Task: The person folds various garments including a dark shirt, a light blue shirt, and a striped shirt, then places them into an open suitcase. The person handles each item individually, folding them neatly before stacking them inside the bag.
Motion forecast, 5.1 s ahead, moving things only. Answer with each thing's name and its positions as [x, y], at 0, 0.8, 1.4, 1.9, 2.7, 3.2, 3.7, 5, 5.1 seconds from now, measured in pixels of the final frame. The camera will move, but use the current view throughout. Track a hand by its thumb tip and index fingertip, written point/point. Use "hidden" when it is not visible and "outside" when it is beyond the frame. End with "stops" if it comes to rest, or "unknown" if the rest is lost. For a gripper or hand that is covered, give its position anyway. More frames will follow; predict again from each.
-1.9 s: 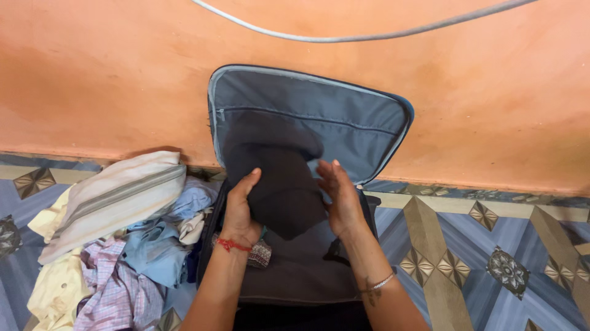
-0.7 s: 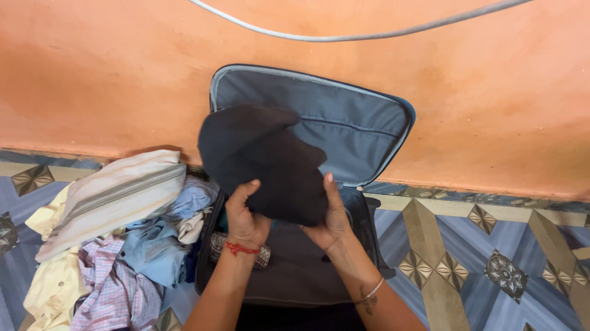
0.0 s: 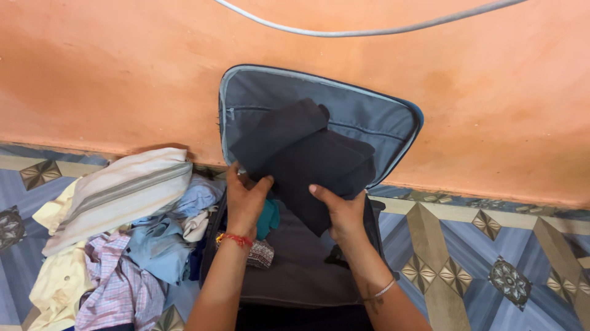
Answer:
black shirt with red and white print: [302, 160] [264, 169] [298, 191] [303, 192] [287, 182] [304, 179] [315, 182] [319, 174] [310, 175]
left hand: [270, 174]/[249, 154] [254, 165]/[259, 158] [302, 187]/[299, 173] [292, 182]/[297, 173] [234, 175]/[220, 142] [289, 182]/[279, 138] [293, 211]/[296, 151] [315, 228]/[313, 196] [315, 213]/[301, 180]
right hand: [313, 189]/[330, 167] [328, 184]/[319, 159] [310, 193]/[324, 165] [308, 196]/[325, 167] [306, 195]/[307, 171] [302, 189]/[308, 171] [308, 191]/[316, 173] [316, 187]/[324, 166] [314, 194]/[329, 167]

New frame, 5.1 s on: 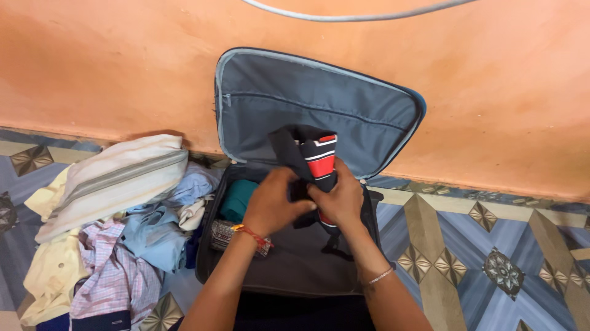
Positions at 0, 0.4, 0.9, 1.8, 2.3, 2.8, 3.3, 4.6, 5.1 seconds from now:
black shirt with red and white print: [309, 167] [270, 171] [275, 184] [269, 199] [272, 196] [273, 189] [274, 196] [277, 219] [277, 219]
left hand: [313, 206]/[299, 173] [301, 173]/[271, 166] [274, 170]/[266, 164] [277, 191]/[268, 190] [266, 190]/[265, 181] [299, 240]/[307, 225] [271, 232]/[287, 226] [185, 257]/[170, 233] [178, 255]/[167, 240]
right hand: [313, 187]/[328, 160] [288, 210]/[291, 169] [289, 213]/[290, 182] [316, 214]/[314, 194] [317, 213]/[315, 195] [309, 216]/[307, 198] [307, 218]/[308, 202] [285, 237]/[284, 220] [283, 236]/[283, 222]

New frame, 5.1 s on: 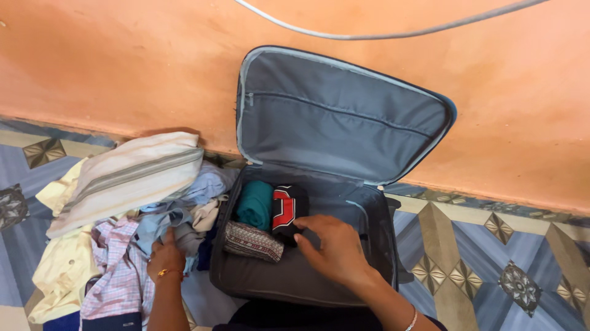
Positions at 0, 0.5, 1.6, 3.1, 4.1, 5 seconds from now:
light blue garment with round logo: [166, 230] [165, 233] [362, 211] [390, 231] [367, 260] [376, 234]
left hand: [181, 251]/[171, 235] [195, 210]/[191, 206] [326, 215]/[312, 174] [284, 149]/[294, 147] [294, 192]/[292, 195] [295, 220]/[286, 184]
right hand: [298, 238]/[297, 222] [301, 234]/[301, 219] [360, 176]/[337, 171] [300, 209]/[291, 195] [310, 201]/[309, 182] [333, 184]/[326, 173]

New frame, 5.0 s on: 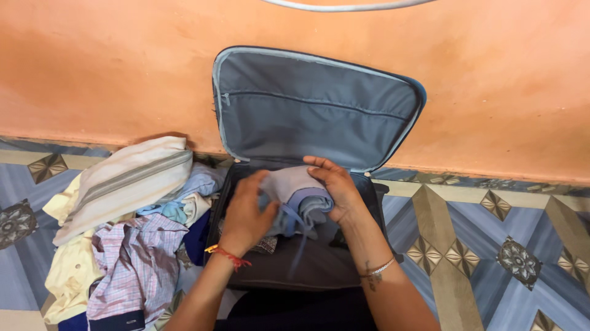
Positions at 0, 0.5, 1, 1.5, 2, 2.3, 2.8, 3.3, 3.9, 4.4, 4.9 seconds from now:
light blue garment with round logo: [295, 198] [275, 178] [273, 189] [284, 174] [272, 182] [283, 194] [313, 190] [304, 177] [296, 204] [297, 208] [278, 207]
left hand: [275, 206]/[264, 172] [265, 180]/[266, 166] [229, 169]/[238, 166] [293, 196]/[257, 159] [223, 170]/[206, 156] [248, 176]/[210, 162] [277, 205]/[271, 191] [199, 174]/[208, 168] [265, 192]/[274, 191] [283, 189]/[290, 182] [265, 163]/[259, 166]
right hand: [310, 169]/[304, 159] [284, 187]/[289, 153] [303, 158]/[288, 160] [317, 151]/[296, 158] [337, 141]/[315, 149] [328, 146]/[309, 158] [362, 137]/[349, 144] [437, 144]/[410, 128] [315, 154]/[307, 167] [312, 158]/[306, 172] [281, 185]/[277, 176]

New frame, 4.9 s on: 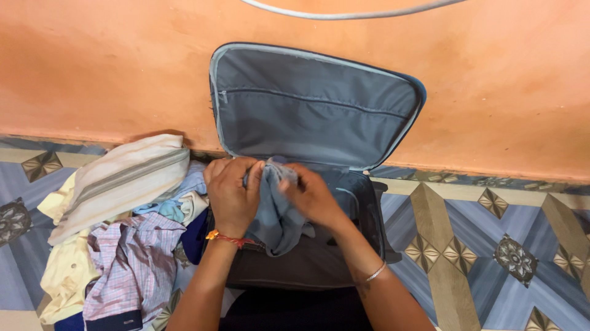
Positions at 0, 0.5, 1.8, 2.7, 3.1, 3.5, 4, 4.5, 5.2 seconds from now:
light blue garment with round logo: [277, 207] [310, 183] [289, 202] [260, 178] [266, 182] [280, 177] [284, 177] [274, 181] [305, 157]
left hand: [264, 163]/[257, 166] [282, 197]/[272, 179] [287, 168]/[281, 152] [220, 133]/[211, 130] [240, 142]/[229, 134] [272, 150]/[262, 141] [256, 146]/[247, 139] [223, 144]/[215, 136] [159, 145]/[151, 137]
right hand: [280, 185]/[276, 175] [365, 134]/[361, 137] [294, 187]/[287, 158] [308, 178]/[313, 157] [292, 186]/[317, 156] [299, 187]/[337, 155] [310, 177]/[325, 163] [310, 190]/[323, 196] [384, 132]/[400, 122]

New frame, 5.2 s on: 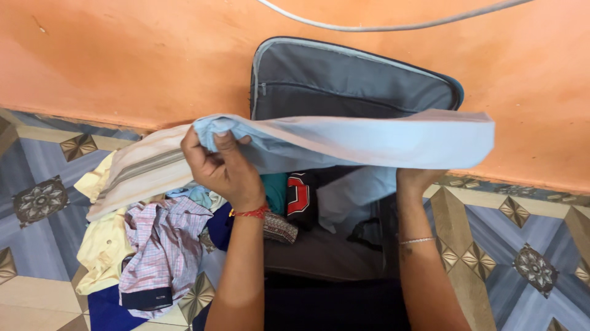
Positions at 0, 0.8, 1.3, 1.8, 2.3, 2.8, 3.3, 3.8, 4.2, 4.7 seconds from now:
light blue garment with round logo: [346, 152] [311, 200] [339, 195] [350, 175] [321, 171] [307, 169] [302, 172] [325, 174] [325, 180] [343, 178]
left hand: [222, 129]/[211, 121] [293, 137]/[284, 118] [330, 235]/[304, 217] [314, 203]/[304, 187] [280, 132]/[283, 124] [273, 137]/[267, 114] [280, 138]/[264, 107] [277, 153]/[257, 117] [259, 151]/[262, 121] [273, 169]/[280, 168]
right hand: [419, 133]/[436, 125] [349, 167]/[344, 172] [383, 151]/[372, 145] [424, 143]/[410, 132] [410, 146]/[397, 144] [368, 174]/[366, 158] [355, 163]/[347, 162] [408, 139]/[404, 143] [404, 143]/[394, 145] [434, 138]/[414, 124]

